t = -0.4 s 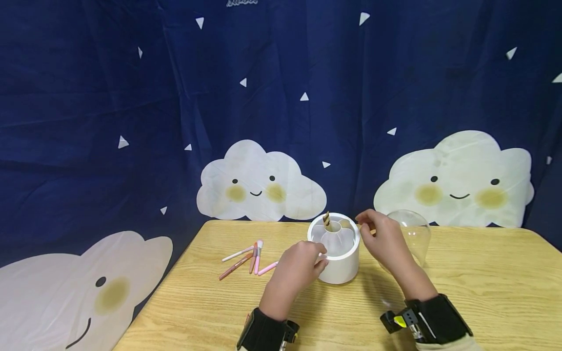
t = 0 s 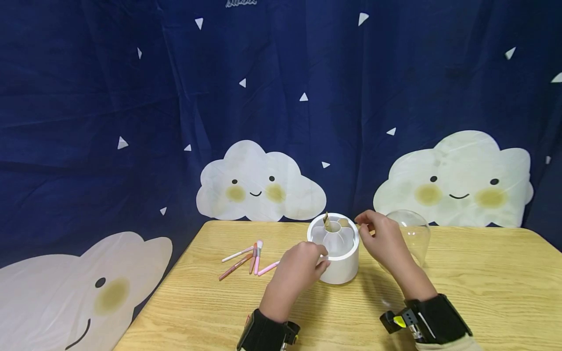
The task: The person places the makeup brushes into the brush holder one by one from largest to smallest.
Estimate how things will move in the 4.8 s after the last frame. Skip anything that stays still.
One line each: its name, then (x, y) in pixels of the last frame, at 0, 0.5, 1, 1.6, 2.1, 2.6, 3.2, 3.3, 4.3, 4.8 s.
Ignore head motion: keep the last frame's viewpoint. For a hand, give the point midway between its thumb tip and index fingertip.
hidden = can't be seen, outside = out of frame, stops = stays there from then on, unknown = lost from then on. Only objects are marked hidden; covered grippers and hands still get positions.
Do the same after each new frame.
pink makeup brush with pink-tipped bristles: (271, 266) (271, 266) (271, 266) (278, 262) (276, 261) (276, 243) (294, 220) (297, 217) (333, 223) (333, 223)
left hand: (329, 260) (328, 255) (290, 244) (274, 268) (271, 268) (275, 249) (295, 230) (298, 229) (331, 233) (332, 234)
right hand: (363, 223) (363, 223) (364, 223) (363, 223) (362, 224) (362, 223) (364, 222) (363, 222) (335, 227) (331, 229)

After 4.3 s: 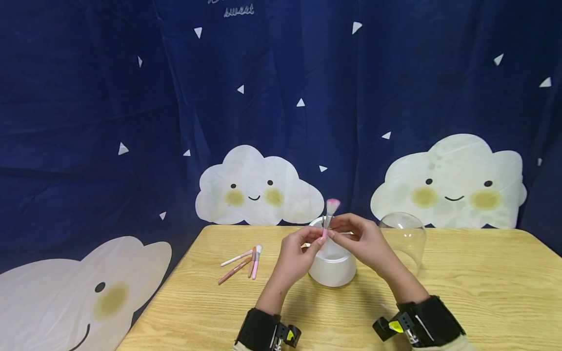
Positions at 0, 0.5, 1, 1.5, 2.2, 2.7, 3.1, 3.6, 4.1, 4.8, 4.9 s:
pink makeup brush with pink-tipped bristles: (328, 223) (328, 223) (330, 223) (337, 220) (354, 214) (352, 219) (349, 222) (347, 225) (346, 227) stops
left hand: (328, 235) (329, 236) (329, 236) (324, 238) (320, 250) stops
right hand: (332, 229) (328, 231) (330, 230) (337, 226) (354, 216) (354, 222) (352, 225) (350, 227) (349, 230) (348, 235) (348, 235)

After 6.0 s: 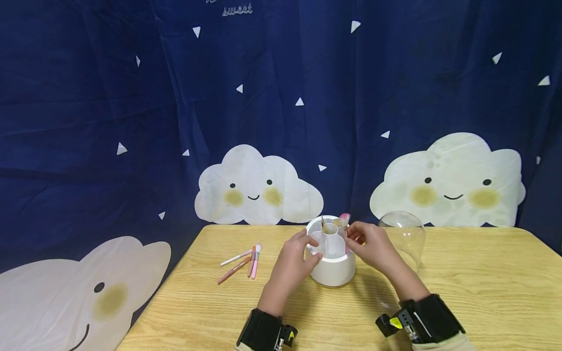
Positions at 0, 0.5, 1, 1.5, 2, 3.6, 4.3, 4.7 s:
left hand: (321, 250) (321, 251) (321, 251) (321, 250) (321, 251) (321, 251) (320, 250) (305, 239)
right hand: (349, 239) (348, 241) (348, 241) (348, 239) (352, 235) (346, 233) (349, 230) (350, 228)

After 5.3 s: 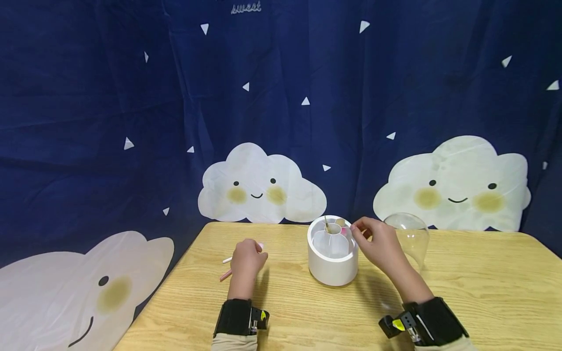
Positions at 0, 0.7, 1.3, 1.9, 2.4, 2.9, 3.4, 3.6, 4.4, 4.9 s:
pink makeup brush with flat pale bristles: (261, 247) (259, 256) (261, 256) (263, 252) (271, 230) (286, 212) (318, 217) (329, 220) (339, 224) (350, 218)
left hand: (266, 253) (256, 262) (255, 264) (260, 260) (270, 245) (284, 227) (314, 233) (325, 236) (335, 240) (325, 236)
right hand: (355, 229) (354, 230) (354, 231) (354, 232) (353, 233) (353, 232) (352, 228) (348, 226) (340, 228) (350, 221)

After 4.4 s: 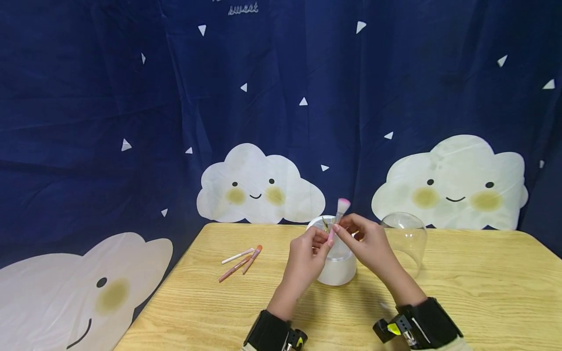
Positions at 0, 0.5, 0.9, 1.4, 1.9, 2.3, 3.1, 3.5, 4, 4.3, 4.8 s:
pink makeup brush with flat pale bristles: (335, 223) (346, 217) (359, 213) (358, 216) (358, 217) (357, 219) (354, 223) (352, 228) (351, 230) stops
left hand: (333, 240) (323, 236) (316, 241) stops
right hand: (338, 228) (348, 221) (361, 217) (360, 219) (360, 221) (359, 222) (357, 225) (355, 229) (354, 231) stops

